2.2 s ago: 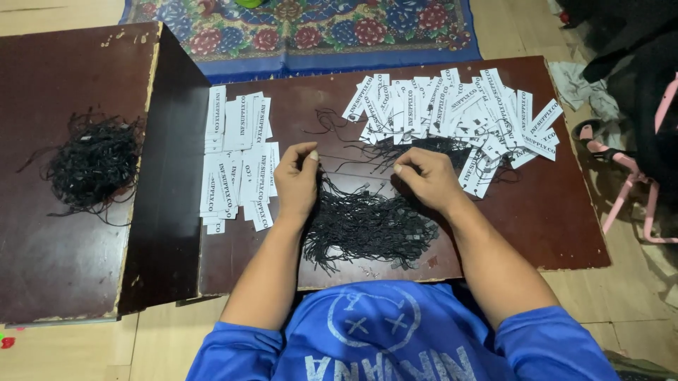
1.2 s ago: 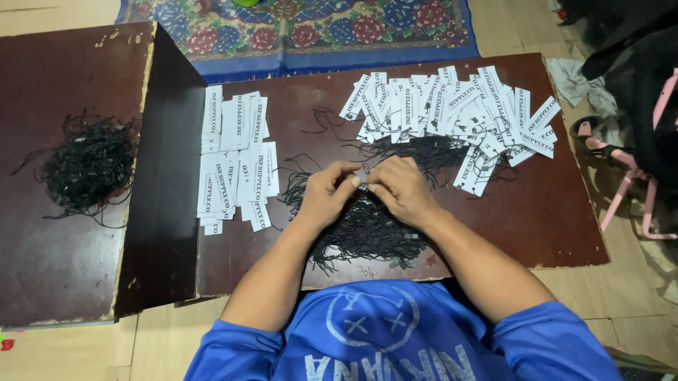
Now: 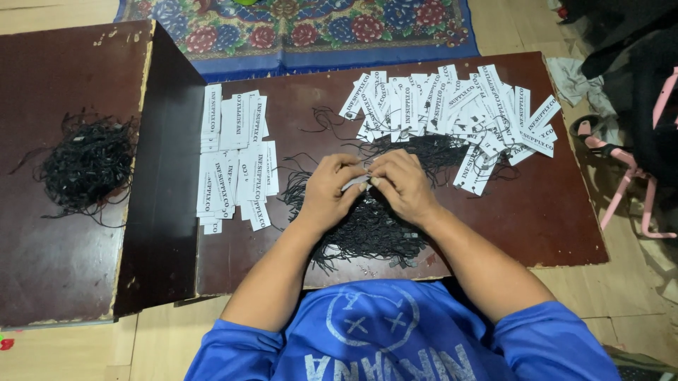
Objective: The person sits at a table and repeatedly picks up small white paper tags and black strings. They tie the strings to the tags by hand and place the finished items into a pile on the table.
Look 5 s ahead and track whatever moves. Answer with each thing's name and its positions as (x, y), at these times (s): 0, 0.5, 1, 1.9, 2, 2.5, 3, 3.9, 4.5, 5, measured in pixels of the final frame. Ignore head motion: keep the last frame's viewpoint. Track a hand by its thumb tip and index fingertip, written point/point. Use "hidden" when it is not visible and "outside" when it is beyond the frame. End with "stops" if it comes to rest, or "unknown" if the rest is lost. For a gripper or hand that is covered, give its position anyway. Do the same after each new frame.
white paper tag: (249, 175) (249, 175) (249, 175) (249, 175) (249, 175) (249, 175) (249, 175) (238, 158) (333, 179) (359, 189)
left hand: (364, 181)/(365, 174) (366, 180)/(360, 183) (364, 180)/(360, 184) (365, 180)/(360, 184) (365, 180)/(358, 184) (365, 181)/(359, 186) (349, 170)/(346, 173) (234, 149)/(232, 154) (336, 169)/(342, 148) (366, 182)/(370, 165)

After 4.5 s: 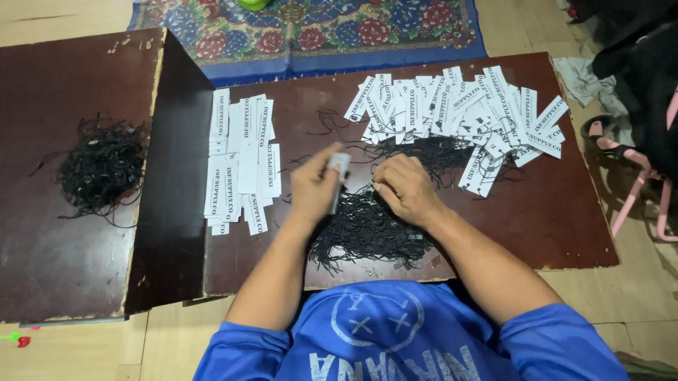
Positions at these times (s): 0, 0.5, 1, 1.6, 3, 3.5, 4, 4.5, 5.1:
white paper tag: (336, 181) (362, 190) (361, 191) (361, 194) (362, 195) (360, 207) (360, 209) (366, 214) (374, 212)
left hand: (340, 171)/(345, 150) (370, 184)/(374, 167) (366, 180)/(371, 166) (365, 180)/(373, 169) (371, 186)/(374, 171) (367, 183)/(369, 180) (370, 182)/(367, 187) stops

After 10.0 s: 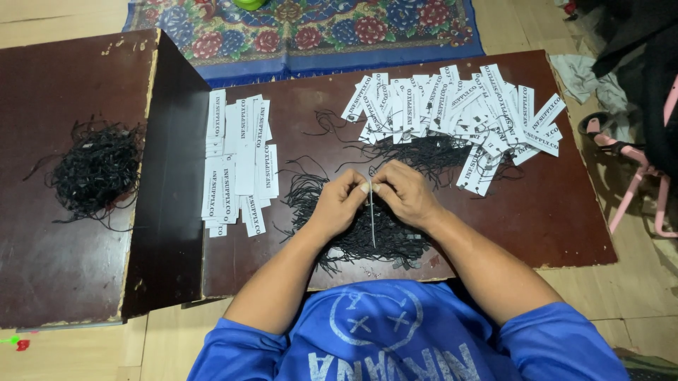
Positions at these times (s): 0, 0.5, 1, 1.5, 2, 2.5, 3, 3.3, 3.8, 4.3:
white paper tag: (372, 213) (372, 213) (372, 213) (372, 213) (371, 213) (371, 213) (372, 213) (379, 210) (390, 189) (398, 183)
left hand: (365, 186)/(365, 191) (366, 186)/(366, 193) (366, 186)/(365, 193) (365, 187)/(365, 194) (365, 187)/(366, 191) (365, 186)/(366, 191) (365, 186)/(366, 191) (362, 184)/(364, 189) (345, 171)/(347, 176) (322, 160)/(322, 167)
right hand: (373, 182)/(375, 189) (373, 184)/(374, 189) (374, 184)/(375, 188) (373, 183)/(374, 188) (373, 183)/(374, 188) (373, 183)/(374, 188) (373, 184)/(374, 188) (367, 200)/(371, 189) (388, 168)/(387, 169) (397, 166)/(394, 148)

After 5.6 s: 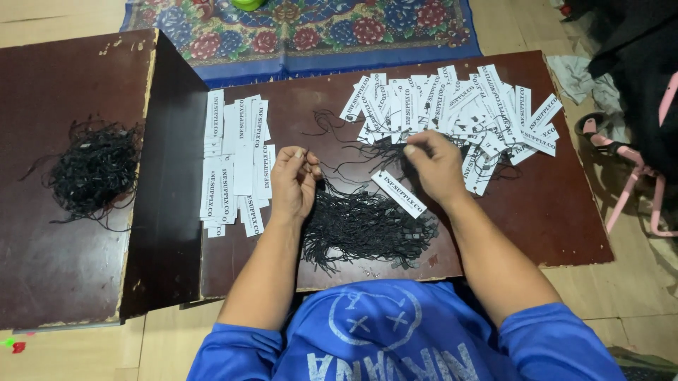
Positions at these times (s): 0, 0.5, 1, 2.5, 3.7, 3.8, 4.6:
white paper tag: (399, 194) (399, 184) (441, 125) (464, 103) hidden hidden hidden
black string: hidden hidden hidden (367, 175) (371, 187) stops
left hand: (300, 151)/(300, 153) (304, 151)/(301, 152) (308, 152)/(307, 150) (355, 177)/(355, 172) (367, 189)/(367, 162) (370, 192)/(371, 174) (372, 191)/(371, 192)
right hand: (408, 150)/(406, 143) (389, 180)/(396, 176) (444, 132)/(438, 139) (392, 165)/(385, 162) (366, 192)/(377, 192) (374, 181)/(380, 183) (371, 198)/(363, 174)

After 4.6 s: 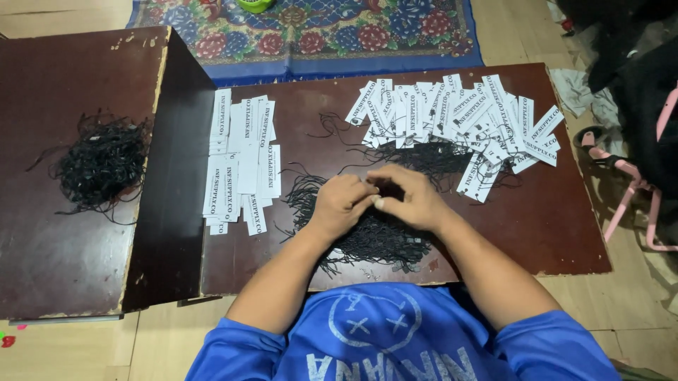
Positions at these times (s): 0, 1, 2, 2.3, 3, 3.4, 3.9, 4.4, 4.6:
black string: (377, 195) (375, 174) (370, 174) (370, 191) (369, 191) (365, 195) stops
white paper tag: (248, 167) (248, 167) (248, 167) (248, 167) (248, 167) (248, 167) (248, 167) (247, 157) (237, 153)
left hand: (376, 194)/(375, 194) (349, 172)/(349, 172) (354, 177)/(358, 167) (367, 191)/(371, 176) (366, 193)/(374, 179) (356, 180)/(360, 170) (262, 163)/(239, 158) (244, 160)/(239, 164) (237, 155)/(234, 160)
right hand: (375, 201)/(368, 176) (398, 171)/(395, 178) (389, 175)/(386, 165) (371, 194)/(369, 193) (370, 195)/(373, 198) stops

